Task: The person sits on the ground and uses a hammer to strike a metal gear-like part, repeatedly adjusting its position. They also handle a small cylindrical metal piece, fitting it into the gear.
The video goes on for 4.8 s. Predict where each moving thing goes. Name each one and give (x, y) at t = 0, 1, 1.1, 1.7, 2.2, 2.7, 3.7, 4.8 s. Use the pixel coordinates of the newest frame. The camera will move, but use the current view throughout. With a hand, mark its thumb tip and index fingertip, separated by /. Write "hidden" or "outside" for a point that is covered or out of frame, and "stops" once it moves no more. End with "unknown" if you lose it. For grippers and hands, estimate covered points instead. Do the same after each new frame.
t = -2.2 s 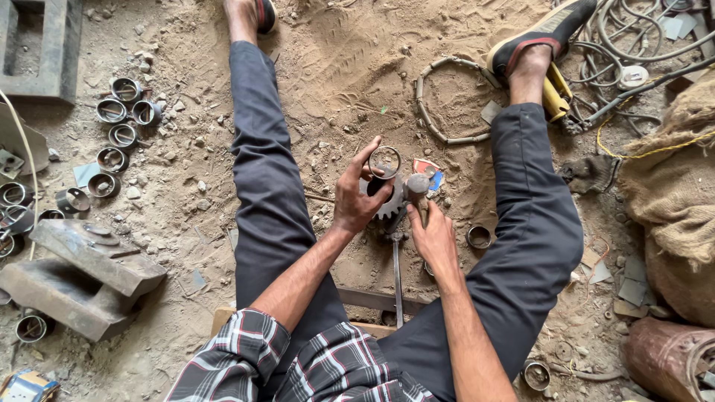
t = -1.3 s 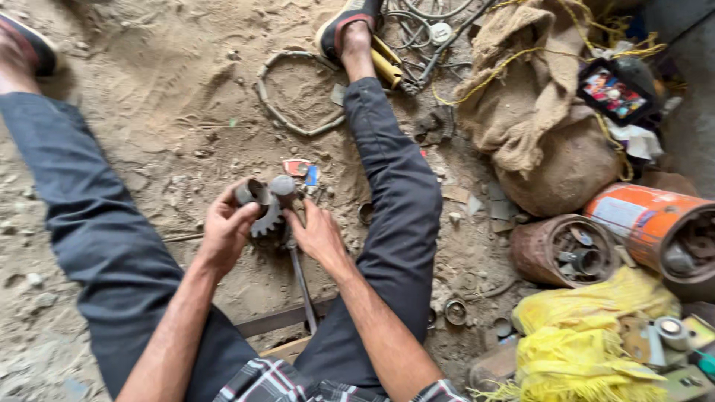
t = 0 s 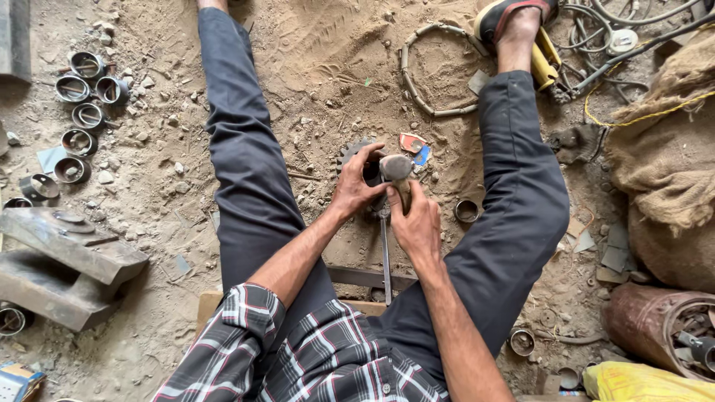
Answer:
wooden-handled hammer: (399, 175) (403, 172) (407, 173) (419, 173) (402, 167) (399, 167) (401, 168) (397, 178)
short metal sleeve ring: (378, 170) (369, 146) (374, 148) (379, 165) (355, 161) (351, 165) (358, 167) (338, 133)
left hand: (393, 184)/(383, 145) (386, 159)/(365, 126) (387, 165)/(367, 130) (389, 180)/(381, 149) (385, 181)/(379, 137) (383, 182)/(381, 147) (385, 180)/(387, 146) (366, 142)/(334, 119)
right hand: (388, 187)/(397, 191) (397, 185)/(403, 191) (398, 183)/(404, 193) (406, 183)/(409, 189) (393, 181)/(403, 193) (390, 179)/(401, 192) (391, 180)/(398, 193) (386, 195)/(408, 171)

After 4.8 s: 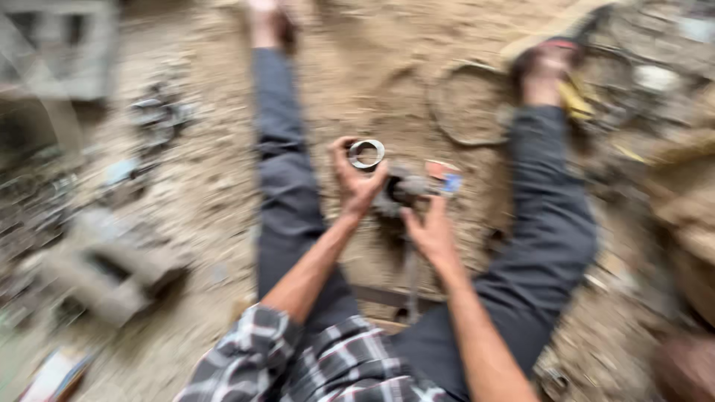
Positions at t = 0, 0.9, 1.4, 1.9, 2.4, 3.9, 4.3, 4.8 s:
wooden-handled hammer: (418, 192) (414, 185) (430, 213) stops
short metal sleeve ring: (365, 154) (147, 145) stops
left hand: (388, 157)/(360, 135) (200, 120)/(203, 130) (392, 94)/(355, 62) (427, 140)/(455, 102) (550, 141)/(612, 130) (615, 27)/outside (618, 33)/outside (510, 355)/(619, 310)
right hand: (406, 208)/(429, 187) (405, 223)/(430, 184) (317, 322)/(288, 338) unknown

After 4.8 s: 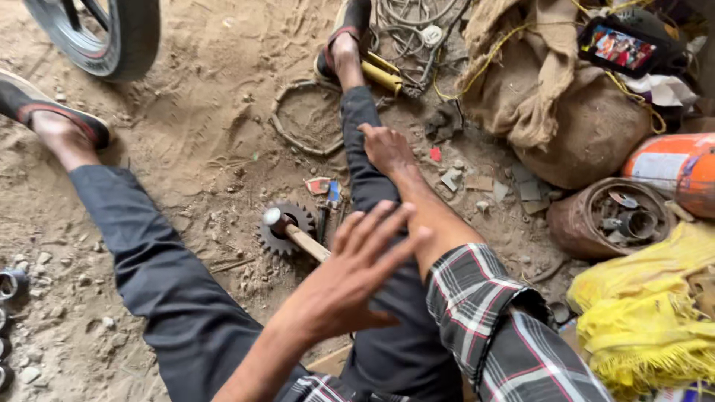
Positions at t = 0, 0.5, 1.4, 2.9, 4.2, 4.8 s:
wooden-handled hammer: (295, 233) (295, 233) (295, 233) (295, 233) (265, 283) (253, 287)
short metal sleeve ring: hidden hidden hidden (214, 252) (234, 236) (247, 207)
left hand: (384, 323)/(414, 236) (486, 325)/(545, 303) (242, 252)/(244, 244) (232, 241)/(204, 239) (247, 231)/(232, 221) (263, 219)/(244, 194)
right hand: (370, 134)/(357, 121) (362, 134)/(355, 135) (459, 259)/(460, 241) (307, 225)/(313, 224) (274, 281)/(283, 284) (323, 202)/(314, 181)

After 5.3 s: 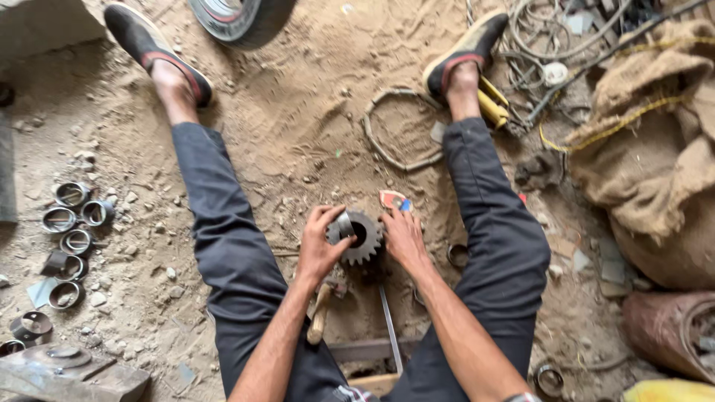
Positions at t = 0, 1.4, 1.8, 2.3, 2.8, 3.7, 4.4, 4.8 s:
short metal sleeve ring: (342, 227) (335, 224) (330, 244) hidden hidden hidden (328, 232) (330, 239)
flat metal file with blue handle: hidden (381, 252) (381, 263) (393, 257) (395, 317) hidden (379, 248) (367, 240)
right hand: (386, 236)/(382, 220) (396, 243)/(394, 240) (402, 262)/(402, 252) (405, 250)/(404, 238) (420, 223)/(418, 211) (433, 219)/(426, 205) (387, 257)/(390, 250) (378, 255)/(372, 235)

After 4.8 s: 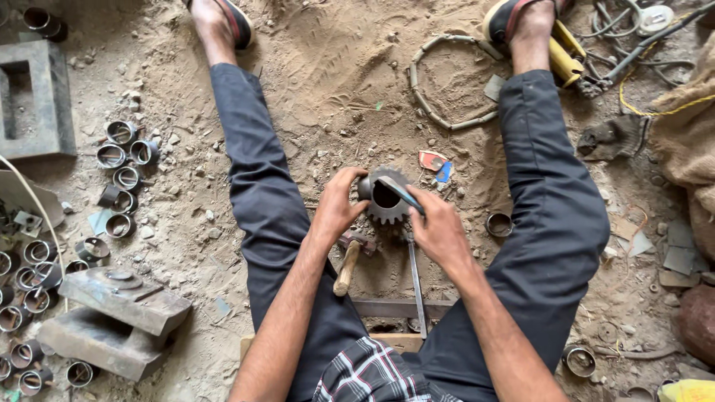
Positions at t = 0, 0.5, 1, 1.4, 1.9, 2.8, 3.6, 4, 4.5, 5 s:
flat metal file with blue handle: (401, 193) (385, 198) (382, 198) (384, 194) (382, 198) (381, 201) (377, 201) (380, 195) (388, 195) (388, 198)
right hand: (412, 210)/(409, 189) (412, 220)/(389, 194) (411, 221)/(388, 190) (412, 212)/(386, 185) (407, 216)/(385, 188) (404, 229)/(386, 194) (395, 223)/(384, 192) (401, 220)/(385, 188) (407, 219)/(394, 189) (407, 223)/(394, 191)

